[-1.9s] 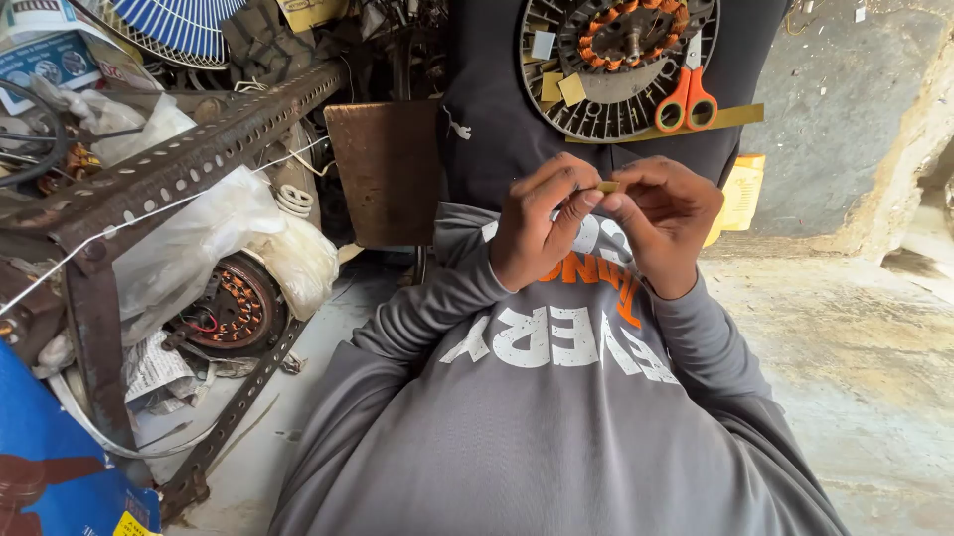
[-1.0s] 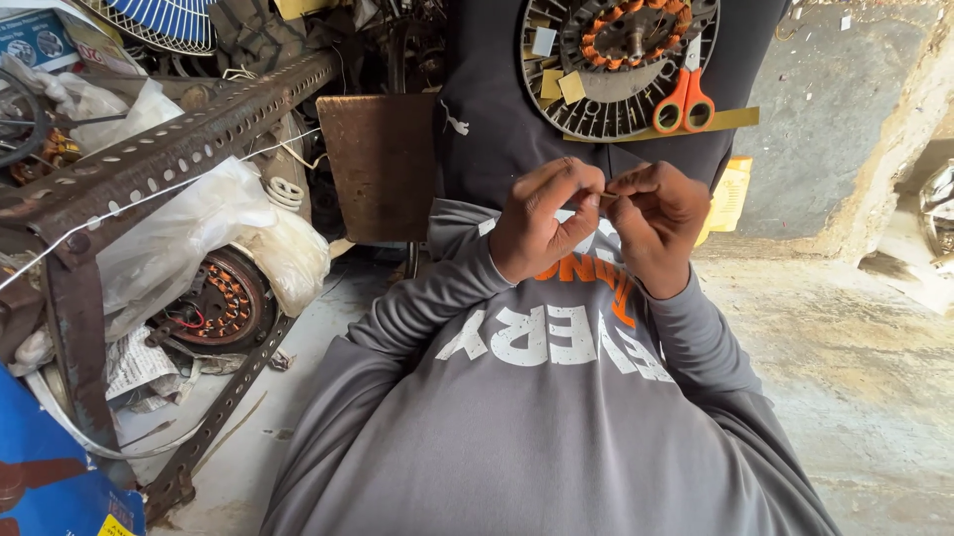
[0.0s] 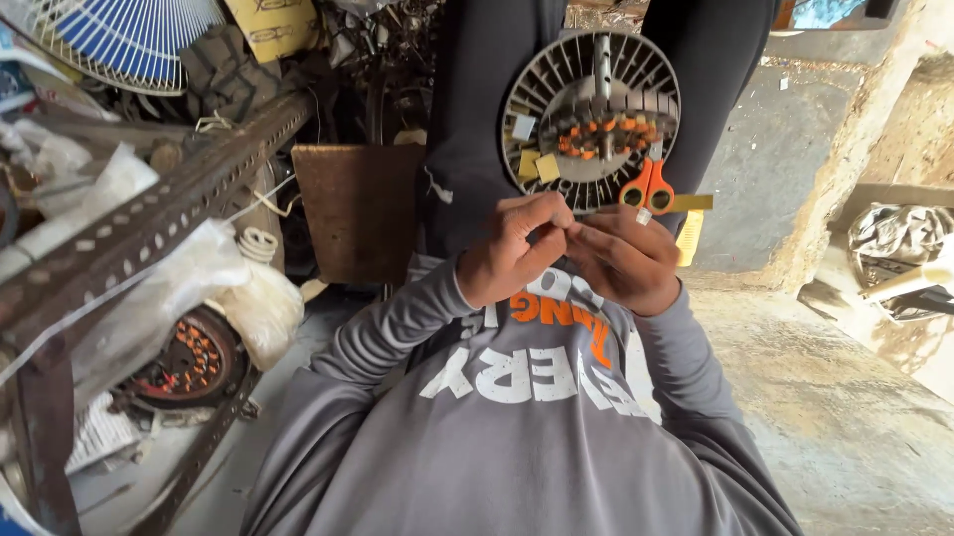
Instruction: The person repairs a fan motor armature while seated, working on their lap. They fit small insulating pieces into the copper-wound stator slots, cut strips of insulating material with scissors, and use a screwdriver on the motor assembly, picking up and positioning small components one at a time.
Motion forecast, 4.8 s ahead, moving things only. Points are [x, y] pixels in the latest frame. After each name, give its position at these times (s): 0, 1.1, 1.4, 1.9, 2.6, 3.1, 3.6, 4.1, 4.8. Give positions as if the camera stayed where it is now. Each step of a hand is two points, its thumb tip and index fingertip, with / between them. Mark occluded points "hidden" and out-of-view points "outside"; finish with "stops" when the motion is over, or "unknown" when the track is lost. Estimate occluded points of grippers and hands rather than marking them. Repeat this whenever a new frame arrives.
copper-wound stator with shaft: [604, 131] [652, 70] [652, 64] [636, 62] [628, 46] [599, 44] [599, 54] [606, 62] [607, 49]
small yellow insulating piece: hidden hidden hidden [646, 80] [632, 64] [622, 53] [623, 61] [628, 64] [628, 42]
left hand: [563, 228]/[560, 231] [637, 39]/[654, 24] [635, 40]/[651, 18] [657, 56]/outside [641, 45]/outside [620, 44]/[583, 10] [625, 41]/[594, 46] [626, 71]/[584, 71] [633, 44]/outside
right hand: [561, 239]/[577, 226] [664, 86]/[677, 92] [665, 79]/[678, 85] [656, 79]/[665, 69] [646, 51]/[667, 42] [625, 94]/[656, 64] [623, 94]/[654, 68] [632, 78]/[660, 53] [628, 82]/[662, 52]

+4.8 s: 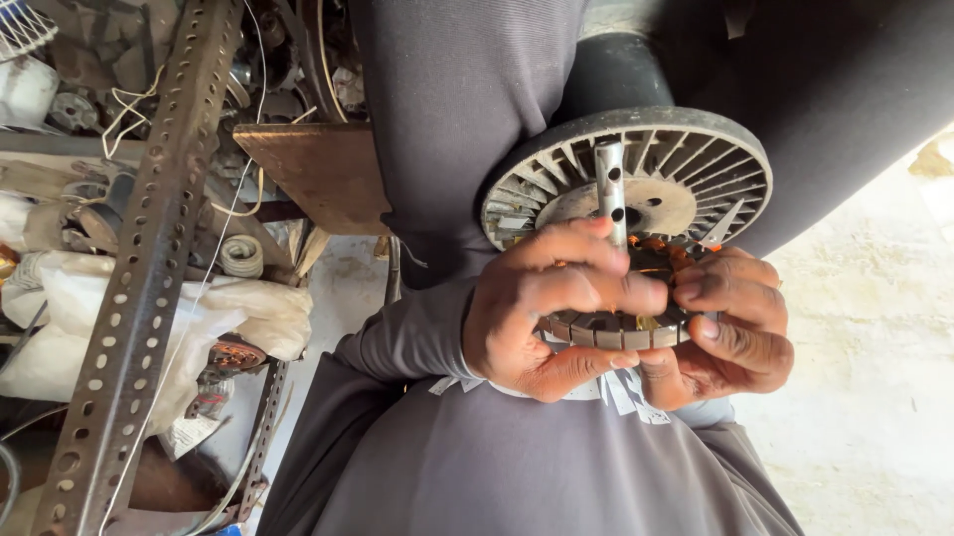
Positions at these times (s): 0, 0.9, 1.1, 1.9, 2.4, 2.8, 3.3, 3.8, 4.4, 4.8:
copper-wound stator with shaft: [619, 293] [602, 306] [601, 309] [617, 417] [614, 443] [615, 456] stops
orange-handled scissors: [715, 235] [715, 235] [715, 235] [715, 235] [715, 235] [715, 235] [710, 254] [746, 261] [617, 351] [618, 364]
small yellow insulating piece: [557, 246] [557, 246] [557, 246] [557, 246] [557, 246] [557, 246] [568, 231] [531, 309] [568, 360] [567, 368]
left hand: [644, 359]/[603, 291] [622, 363]/[586, 323] [616, 369]/[575, 303] [632, 398]/[579, 383] [497, 401]/[490, 389] [545, 340]/[537, 335] [560, 322]/[537, 315] [531, 408]/[533, 402] [556, 452]/[556, 448] [556, 465]/[563, 450]
right hand: [637, 347]/[703, 324] [639, 337]/[691, 338] [643, 341]/[695, 343] [651, 404]/[682, 420] [656, 427]/[648, 459] [687, 448]/[687, 473] [671, 379]/[693, 394] [701, 368]/[738, 358] [602, 433]/[593, 408] [610, 437]/[596, 416]

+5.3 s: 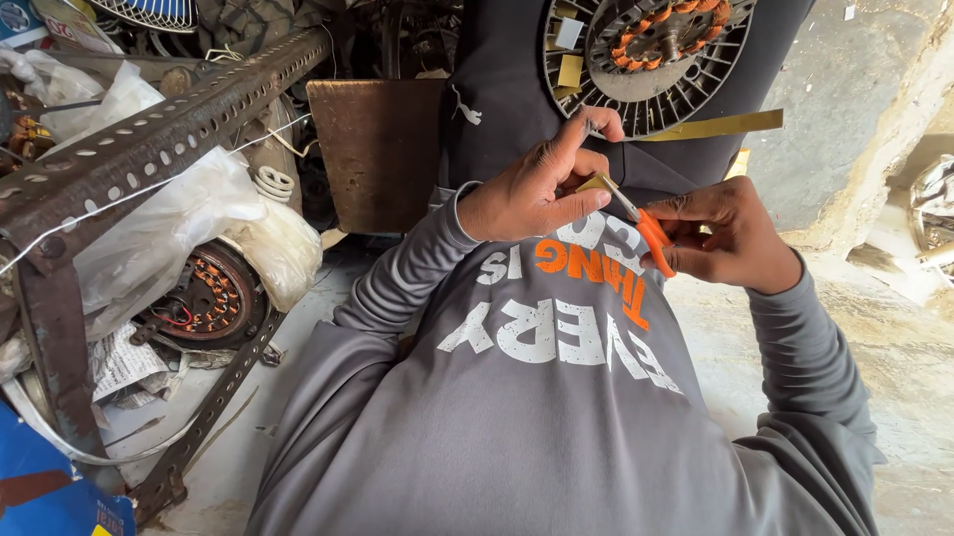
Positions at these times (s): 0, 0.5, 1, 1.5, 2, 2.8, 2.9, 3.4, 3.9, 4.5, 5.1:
orange-handled scissors: [645, 226] [655, 221] [728, 100] [715, 109] stops
small yellow insulating piece: [595, 185] [592, 187] [593, 138] [636, 176] [612, 195] [640, 220] [642, 221] [659, 222] [667, 225] [668, 223] [661, 204]
left hand: [607, 197]/[615, 138] [608, 198]/[619, 135] [585, 132]/[578, 134] [611, 193]/[621, 186] [610, 193]/[603, 190] [630, 222]/[632, 214] [628, 219]/[633, 215] [646, 226]/[638, 218] [646, 227]/[640, 219] [648, 225]/[638, 215] [646, 206]/[640, 205]
right hand: [663, 253]/[648, 213] [669, 249]/[651, 206] [710, 124]/[731, 88] [638, 183]/[632, 166] [634, 189]/[622, 186] [646, 224]/[638, 219] [645, 224]/[638, 219] [655, 232]/[645, 227] [655, 232]/[649, 226] [650, 222]/[646, 229] [647, 216]/[640, 209]

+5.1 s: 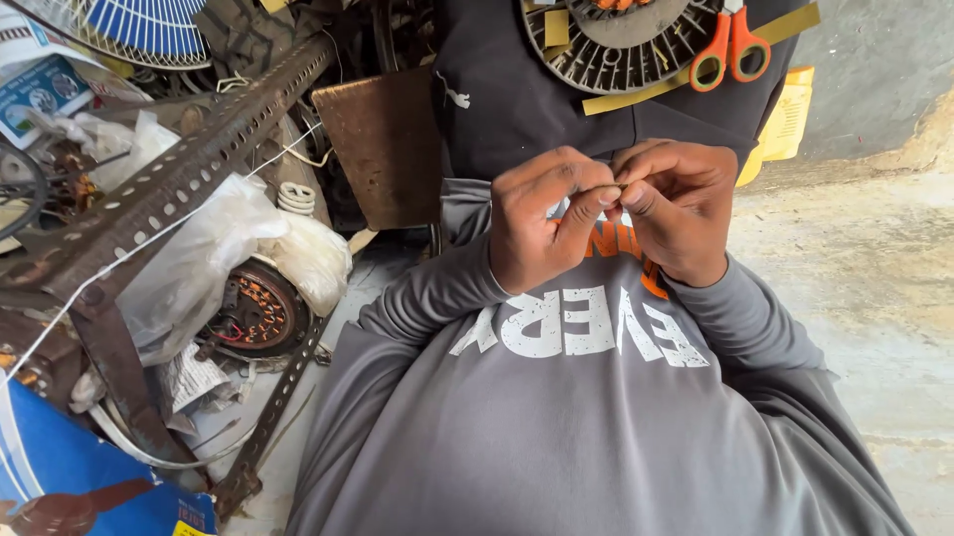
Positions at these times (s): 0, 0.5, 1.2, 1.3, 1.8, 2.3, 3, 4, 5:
small yellow insulating piece: [616, 186] [612, 175] [623, 178] [622, 175] [614, 162] [613, 162] [610, 163] [604, 177] [612, 198]
left hand: [617, 184]/[612, 183] [613, 178]/[612, 178] [621, 177]/[618, 173] [617, 176]/[616, 173] [610, 162]/[608, 164] [630, 161]/[603, 155] [610, 158]/[599, 156] [595, 187]/[594, 188] [605, 199]/[599, 188]
right hand: [627, 191]/[623, 183] [638, 177]/[632, 175] [630, 183]/[623, 176] [622, 179]/[624, 178] [621, 170]/[615, 170] [620, 159]/[620, 157] [610, 166]/[619, 156] [610, 176]/[621, 168] [620, 200]/[619, 187]

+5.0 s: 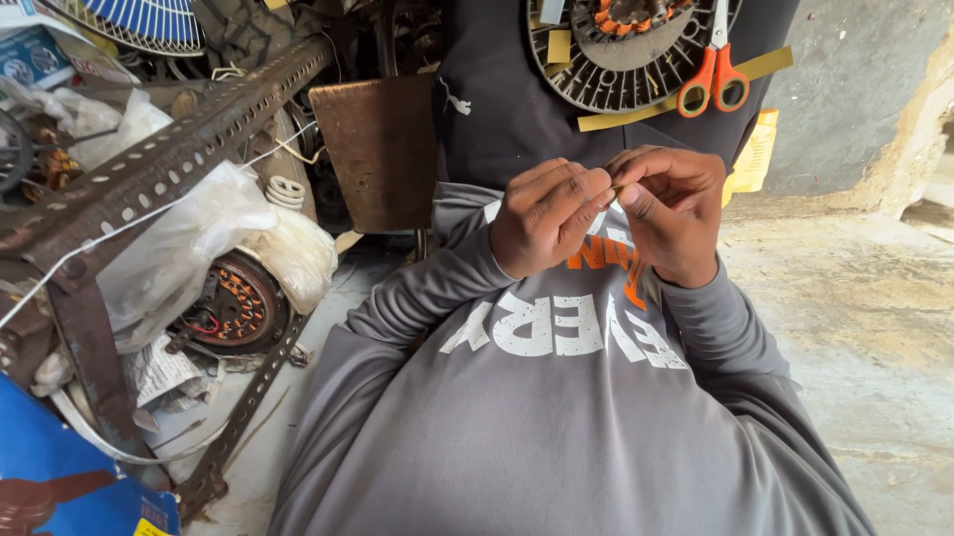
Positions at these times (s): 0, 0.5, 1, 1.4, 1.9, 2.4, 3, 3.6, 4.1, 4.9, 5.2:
small yellow insulating piece: [616, 191] [623, 197] [622, 181] [619, 180] [615, 170] [612, 167] [608, 165] [589, 168] [613, 167] [600, 163] [601, 165]
left hand: [609, 191]/[604, 180] [619, 198]/[615, 188] [623, 184]/[614, 185] [618, 176]/[608, 178] [612, 169]/[607, 169] [610, 166]/[602, 166] [604, 164]/[597, 164] [579, 144]/[588, 159] [594, 156]/[595, 137] [587, 165]/[580, 154] [589, 166]/[584, 158]
right hand: [623, 193]/[621, 181] [632, 200]/[628, 191] [629, 186]/[625, 183] [628, 187]/[621, 178] [621, 174]/[621, 168] [611, 177]/[611, 174] [607, 165]/[609, 168] [612, 164]/[600, 171] [623, 170]/[615, 153] [603, 166]/[608, 158] [602, 165]/[608, 155]

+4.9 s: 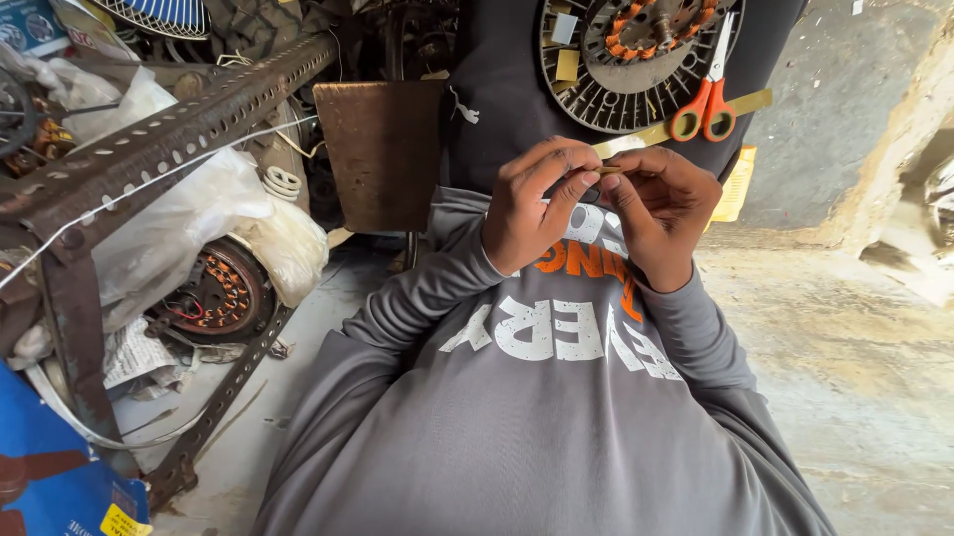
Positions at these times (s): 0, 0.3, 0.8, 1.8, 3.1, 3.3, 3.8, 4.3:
small yellow insulating piece: [607, 170] [608, 172] [612, 168] [630, 219] [635, 217] [636, 216] [634, 215] [626, 215]
left hand: [596, 170]/[590, 159] [597, 171]/[592, 164] [602, 180]/[591, 167] [611, 226]/[612, 204] [606, 228]/[609, 210] [608, 220]/[609, 201] [605, 221]/[609, 200] [597, 213]/[605, 213]
right hand: [609, 173]/[614, 166] [608, 172]/[614, 163] [617, 170]/[626, 159] [629, 203]/[643, 203] [632, 198]/[642, 200] [634, 196]/[643, 199] [634, 194]/[646, 197] [628, 199]/[639, 200]

